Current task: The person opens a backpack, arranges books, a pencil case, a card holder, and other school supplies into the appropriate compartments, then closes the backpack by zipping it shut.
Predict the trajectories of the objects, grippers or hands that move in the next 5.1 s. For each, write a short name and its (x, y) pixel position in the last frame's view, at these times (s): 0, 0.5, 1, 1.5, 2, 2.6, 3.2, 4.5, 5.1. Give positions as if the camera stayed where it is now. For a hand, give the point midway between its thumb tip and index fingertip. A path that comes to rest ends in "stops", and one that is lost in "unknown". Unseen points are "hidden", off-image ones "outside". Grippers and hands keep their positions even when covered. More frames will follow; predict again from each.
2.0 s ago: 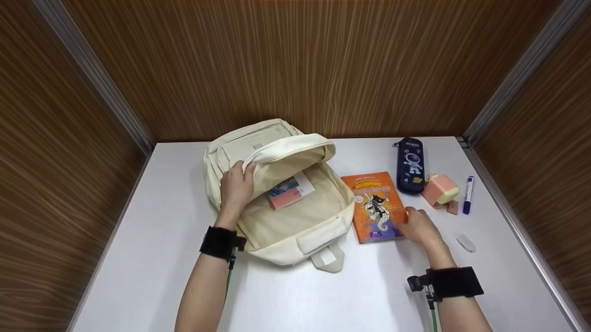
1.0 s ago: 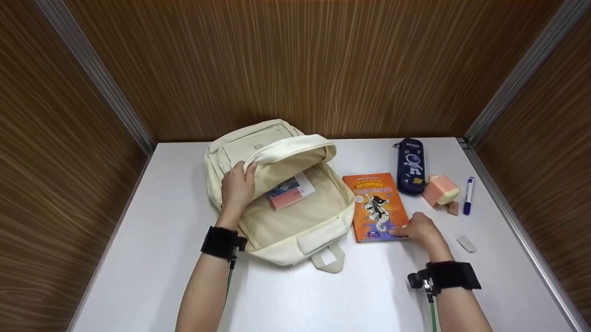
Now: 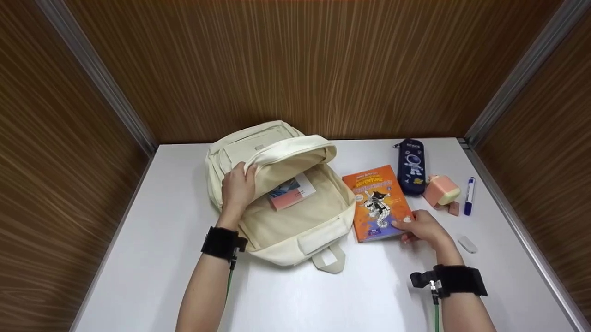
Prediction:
orange illustrated book: (379, 203) (386, 194) (371, 195) (333, 204) (321, 200) (308, 193) (296, 189) (292, 193) hidden
left hand: (258, 166) (258, 166) (258, 167) (258, 165) (257, 165) (258, 165) (259, 165) (269, 172) (278, 198)
right hand: (402, 219) (415, 193) (407, 197) (369, 204) (359, 202) (344, 195) (328, 184) (336, 150) (336, 182)

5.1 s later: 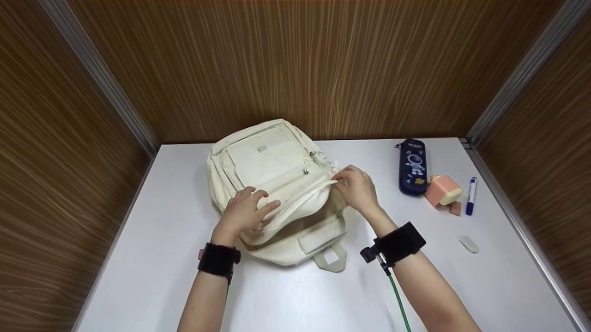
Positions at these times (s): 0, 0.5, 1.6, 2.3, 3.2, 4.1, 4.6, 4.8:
cream backpack: (279, 191) (279, 191) (299, 193) (310, 187) stops
left hand: (279, 197) (278, 207) (289, 210) (300, 202) (252, 187) (254, 198) (256, 213) (257, 222)
right hand: (338, 181) (348, 202) (356, 238) (319, 199) unknown

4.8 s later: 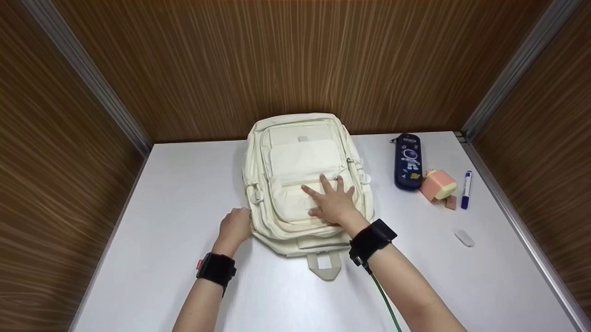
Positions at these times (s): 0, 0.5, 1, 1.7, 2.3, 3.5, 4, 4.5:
left hand: (253, 220) (257, 238) (264, 244) (266, 233) (257, 222) (263, 220) stops

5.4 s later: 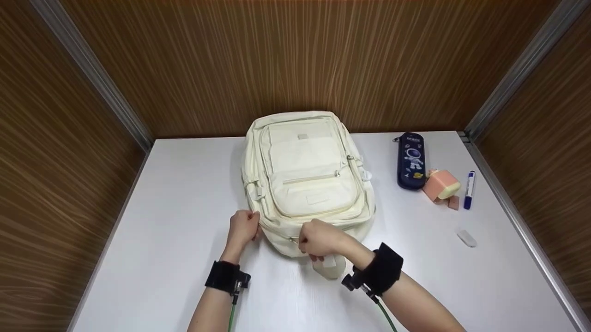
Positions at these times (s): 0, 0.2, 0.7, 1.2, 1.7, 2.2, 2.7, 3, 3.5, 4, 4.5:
left hand: (263, 217) (264, 217) (268, 204) (308, 225) (306, 221) (304, 220) (306, 220) (324, 222) (319, 222) stops
right hand: (309, 249) (320, 249) (325, 241) (318, 243) (330, 239) (353, 235) (366, 231) (358, 229) (368, 226) (383, 221) (387, 204)

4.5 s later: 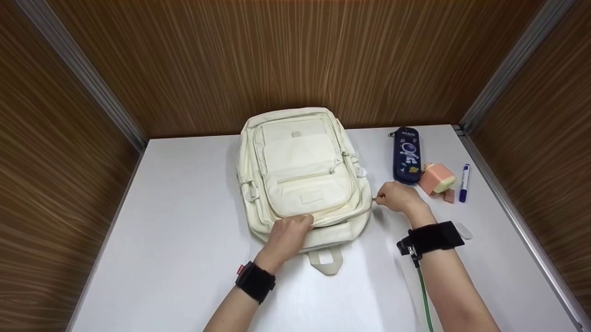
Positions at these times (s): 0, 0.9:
left hand: (314, 222) (330, 222)

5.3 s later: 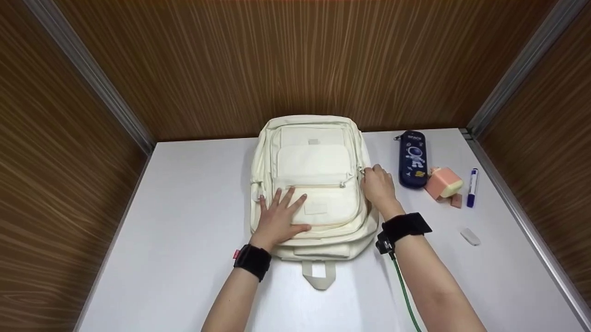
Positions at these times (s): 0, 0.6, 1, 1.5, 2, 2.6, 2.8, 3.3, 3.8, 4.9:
right hand: (370, 173) (367, 169) (367, 172) (376, 197) (375, 203) (379, 209) (381, 215) (378, 225) (360, 235) (339, 232)

